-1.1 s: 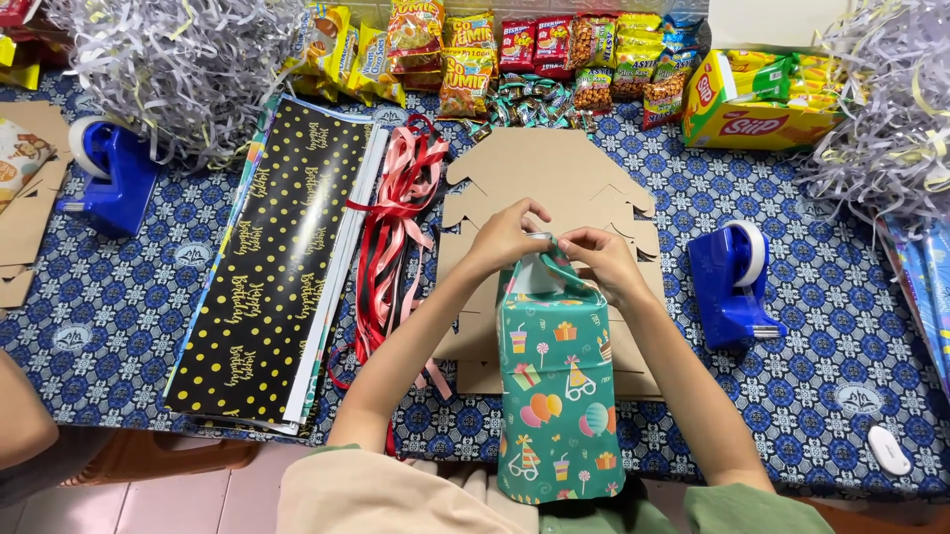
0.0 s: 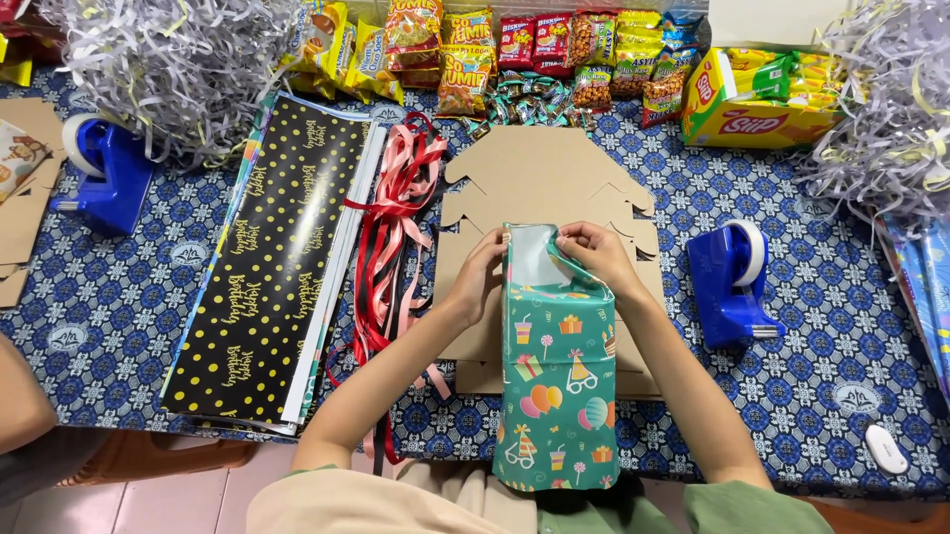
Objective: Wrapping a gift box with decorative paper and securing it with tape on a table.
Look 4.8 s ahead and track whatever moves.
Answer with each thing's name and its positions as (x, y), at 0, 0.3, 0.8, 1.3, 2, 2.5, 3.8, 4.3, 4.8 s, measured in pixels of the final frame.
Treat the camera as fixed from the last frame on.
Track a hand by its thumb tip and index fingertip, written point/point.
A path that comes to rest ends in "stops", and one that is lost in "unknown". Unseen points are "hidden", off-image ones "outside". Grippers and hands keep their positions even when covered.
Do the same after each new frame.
gift box wrapped in teal birthday paper: (557, 374) (557, 376) (557, 380) (560, 388) (558, 394) (561, 387) (554, 380) stops
left hand: (506, 247)/(521, 231) (537, 272)/(517, 229) (544, 274)/(551, 235) (520, 276)/(521, 264) (513, 280)/(536, 261) (496, 278)/(500, 262) (507, 239)/(488, 262) (527, 255)/(503, 262) (527, 249)/(528, 248)
right hand: (559, 244)/(557, 235) (556, 246)/(555, 236) (556, 251)/(552, 239) (547, 252)/(541, 245) (537, 259)/(531, 251) (541, 250)/(539, 246) (550, 245)/(547, 240) stops

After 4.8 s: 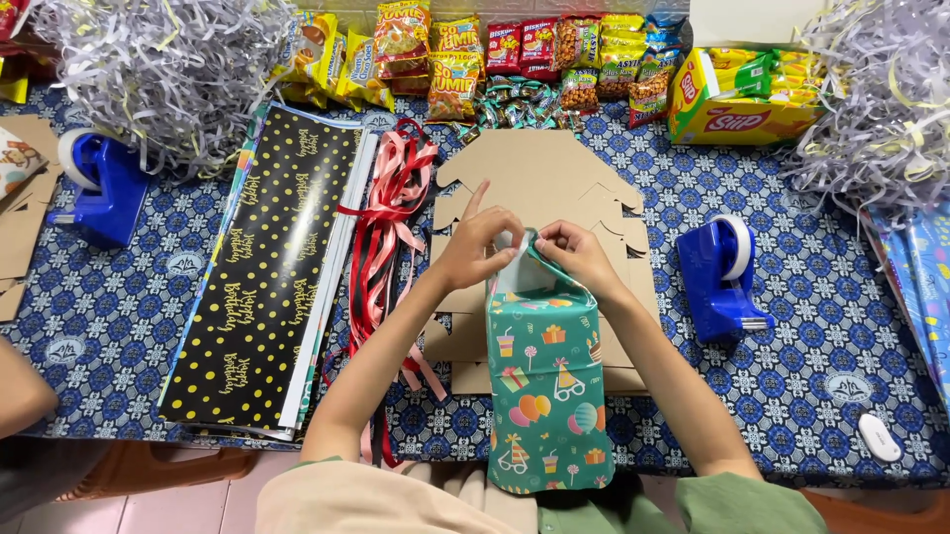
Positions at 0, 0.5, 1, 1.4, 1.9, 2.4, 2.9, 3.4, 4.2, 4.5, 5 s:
gift box wrapped in teal birthday paper: (548, 377) (548, 380) (550, 380) (555, 397) (548, 417) (540, 415) (545, 401) (553, 399) (541, 384) stops
left hand: (515, 248)/(516, 247) (572, 283)/(549, 262) (524, 287)/(520, 294) (516, 368)/(529, 306) (525, 376)/(530, 331) (497, 363)/(523, 336) (508, 304)/(532, 284) (542, 334)/(525, 242) (533, 273)/(538, 273) (527, 266)/(534, 266) (540, 263)/(540, 266)
right hand: (535, 244)/(534, 237) (534, 249)/(535, 240) (538, 243)/(537, 237) (569, 263)/(567, 274) (585, 317)/(549, 338) (601, 350)/(564, 357) (624, 339)/(577, 344) (611, 316)/(570, 331) (579, 277)/(560, 265) (547, 281)/(553, 250) (546, 269)/(542, 262)

